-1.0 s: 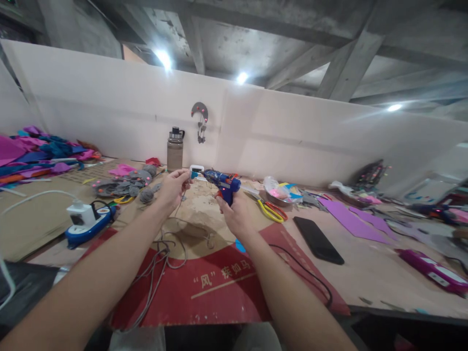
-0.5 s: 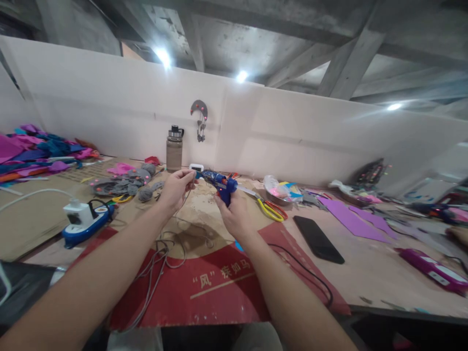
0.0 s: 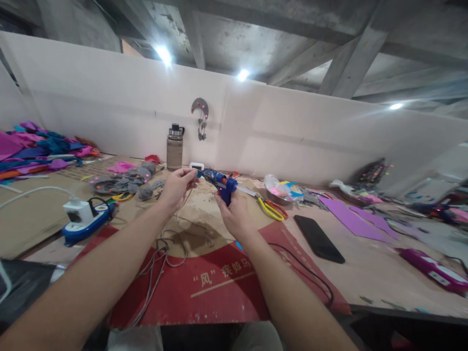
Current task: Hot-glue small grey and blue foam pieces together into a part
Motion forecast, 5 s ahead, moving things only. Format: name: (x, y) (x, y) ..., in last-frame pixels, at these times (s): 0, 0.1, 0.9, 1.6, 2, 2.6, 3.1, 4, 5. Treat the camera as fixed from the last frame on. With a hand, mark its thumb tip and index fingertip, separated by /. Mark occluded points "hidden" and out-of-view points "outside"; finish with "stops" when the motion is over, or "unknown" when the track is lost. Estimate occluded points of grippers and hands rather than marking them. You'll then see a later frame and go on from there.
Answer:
blue hot glue gun: (222, 183) (222, 183) (223, 183) (222, 183) (223, 183) (223, 184) (222, 183) (224, 184) (231, 199)
right hand: (218, 194)/(218, 190) (218, 194)/(218, 190) (219, 194)/(219, 189) (218, 195)/(219, 190) (219, 195)/(219, 190) (219, 195)/(219, 190) (218, 195)/(218, 189) (220, 194)/(220, 189) (230, 202)/(239, 204)

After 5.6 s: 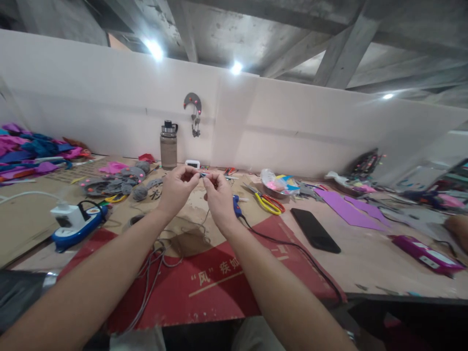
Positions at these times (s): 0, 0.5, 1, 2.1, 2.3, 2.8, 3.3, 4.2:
small blue foam piece: (203, 175) (207, 180) (206, 181) (209, 183) (208, 184) (210, 184) (208, 182) (211, 187)
left hand: (199, 175)/(200, 173) (205, 176)/(204, 178) (206, 178)/(205, 179) (210, 180)/(211, 180) (209, 181)/(208, 182) (211, 182)/(213, 182) (209, 181)/(208, 184) (212, 187)/(212, 187)
right hand: (205, 178)/(205, 179) (212, 179)/(213, 182) (214, 180)/(215, 183) (215, 181)/(213, 183) (213, 183)/(212, 184) (215, 184)/(213, 184) (209, 185)/(212, 177) (215, 186)/(212, 188)

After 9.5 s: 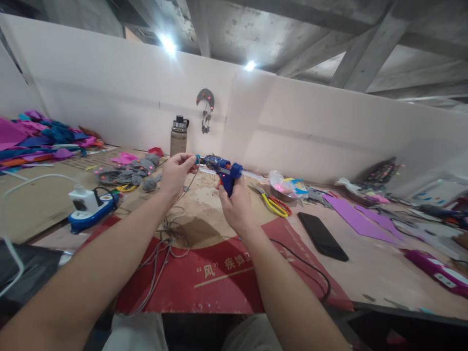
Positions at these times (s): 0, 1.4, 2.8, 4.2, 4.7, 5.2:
blue hot glue gun: (226, 170) (227, 170) (226, 170) hidden (230, 199) (240, 198)
small blue foam piece: (197, 159) (199, 160) (198, 159) (198, 160) (206, 164) (208, 167)
left hand: (196, 157)/(196, 158) (198, 158)/(197, 159) (197, 157)/(197, 158) (198, 158)/(197, 159) (203, 165)/(205, 165) (206, 168)/(207, 165)

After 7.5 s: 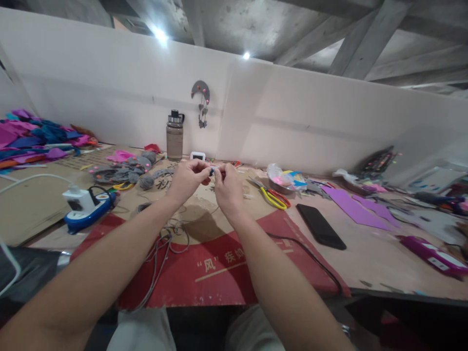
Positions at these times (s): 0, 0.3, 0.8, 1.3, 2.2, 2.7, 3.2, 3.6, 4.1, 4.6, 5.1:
blue hot glue gun: (236, 194) (236, 194) (236, 194) (236, 194) (236, 194) (237, 183) (238, 176) (223, 163) (217, 165) stops
small blue foam piece: (212, 172) (211, 172) (212, 175) (210, 173) (183, 152) (186, 150) (190, 154) (192, 156) stops
left hand: (212, 169)/(213, 170) (213, 168)/(213, 169) (213, 171)/(216, 169) (211, 170)/(210, 173) (181, 148)/(179, 150) (183, 147)/(181, 147) (187, 150)/(186, 151) (190, 153)/(188, 156) stops
right hand: (217, 169)/(216, 173) (217, 168)/(215, 172) (218, 171)/(217, 174) (215, 171)/(214, 172) (183, 192)/(178, 196) unknown

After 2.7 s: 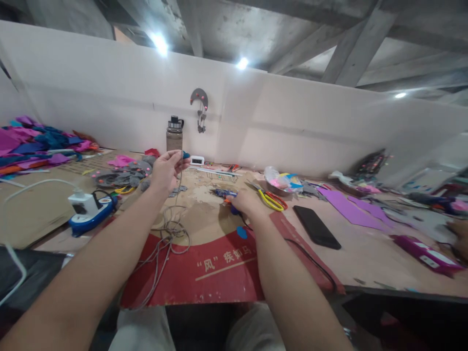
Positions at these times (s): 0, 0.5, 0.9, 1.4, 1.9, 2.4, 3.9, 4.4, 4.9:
blue hot glue gun: (234, 188) (236, 180) (221, 168) (216, 169) (215, 169) (216, 169) (229, 169) (234, 183) (239, 197)
small blue foam piece: (186, 155) (190, 159) (192, 161) (193, 162) (193, 162) (194, 161) (191, 160) (197, 162) (203, 170)
left hand: (183, 153)/(181, 152) (187, 155)/(186, 156) (190, 158)/(188, 161) (192, 159)/(192, 160) (191, 159)/(192, 160) (192, 159)/(192, 160) (189, 157)/(188, 158) (197, 164)/(199, 163) (201, 167)/(202, 164)

